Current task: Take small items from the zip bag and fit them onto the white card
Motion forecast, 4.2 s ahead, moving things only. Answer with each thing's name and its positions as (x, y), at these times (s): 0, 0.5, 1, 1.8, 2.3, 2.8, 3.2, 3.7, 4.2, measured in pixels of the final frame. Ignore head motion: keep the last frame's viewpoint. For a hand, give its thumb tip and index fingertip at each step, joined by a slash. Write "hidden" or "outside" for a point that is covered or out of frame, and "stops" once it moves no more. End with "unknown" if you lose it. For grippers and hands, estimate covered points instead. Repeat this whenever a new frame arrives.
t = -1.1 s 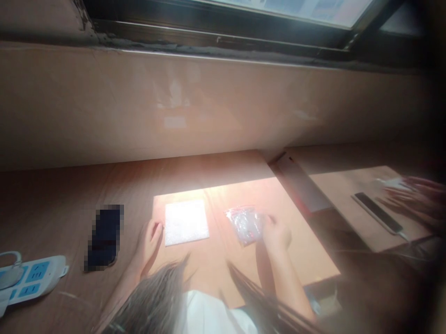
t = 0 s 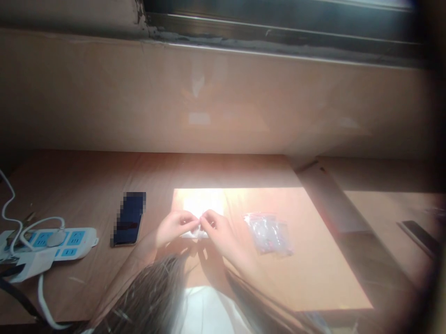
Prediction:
small clear zip bag with dark beads: (198, 228) (197, 225) (193, 225) (188, 225) (189, 225) (191, 226) stops
left hand: (199, 221)/(200, 232) (190, 215)/(187, 221) (185, 214)/(187, 214) (178, 219)/(178, 225) (179, 217)/(181, 223) (187, 216)/(185, 221) (188, 214)/(186, 222) (190, 214)/(188, 219) (195, 214)/(192, 221)
right hand: (206, 218)/(204, 227) (209, 220)/(213, 226) (202, 227)/(194, 220) (201, 219)/(198, 224) (201, 219)/(200, 223) (201, 220)/(198, 223) (201, 219)/(199, 223) (201, 219)/(198, 221) (202, 218)/(199, 215)

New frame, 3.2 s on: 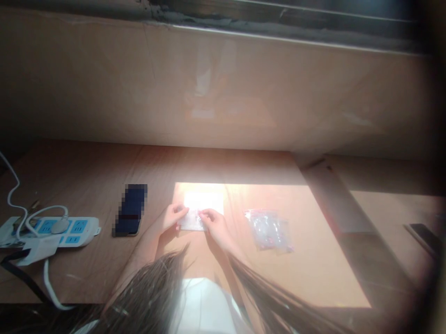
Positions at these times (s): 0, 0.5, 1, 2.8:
small clear zip bag with dark beads: (193, 219) (193, 220) (195, 219) (199, 227)
right hand: (202, 213)/(199, 217) (202, 213)/(199, 215) (203, 212)/(200, 209) (210, 214)/(209, 218)

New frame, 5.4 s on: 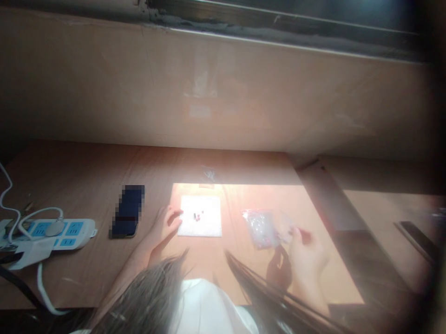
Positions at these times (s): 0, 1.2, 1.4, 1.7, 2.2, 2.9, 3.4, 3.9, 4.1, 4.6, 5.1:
small clear zip bag: (284, 226) (198, 215) (194, 223) (192, 224) (180, 228) (175, 223) (179, 222) (182, 222) stops
left hand: (180, 219)/(183, 214) (199, 216)/(191, 221) (197, 217)/(189, 223) (191, 216)/(183, 223) (174, 221)/(172, 231) (168, 217)/(169, 227) (179, 216)/(172, 226) (177, 215)/(173, 224) (177, 215)/(172, 225) (177, 215)/(173, 224) (166, 215)/(168, 214)
right hand: (296, 231)/(295, 229) (206, 211)/(206, 217) (201, 213)/(200, 220) (200, 218)/(199, 220) (190, 218)/(192, 219) (190, 224)/(191, 228) (190, 223)/(191, 225) (193, 223)/(192, 217) (193, 223)/(193, 216) stops

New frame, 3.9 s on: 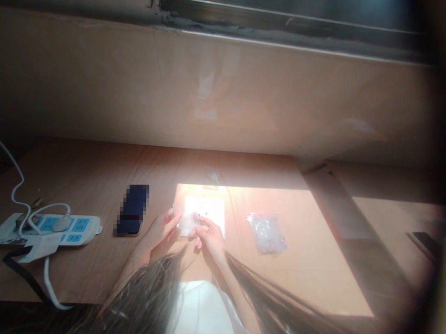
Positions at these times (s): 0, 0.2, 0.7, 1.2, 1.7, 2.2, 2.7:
small clear zip bag: (186, 223) (187, 223) (187, 223) (188, 224) (192, 224) stops
left hand: (181, 216)/(177, 225) (181, 216)/(176, 225) (181, 215)/(177, 225) (170, 215)/(172, 214) (161, 219)/(164, 215) (152, 237)/(156, 230) (154, 243)/(159, 240)

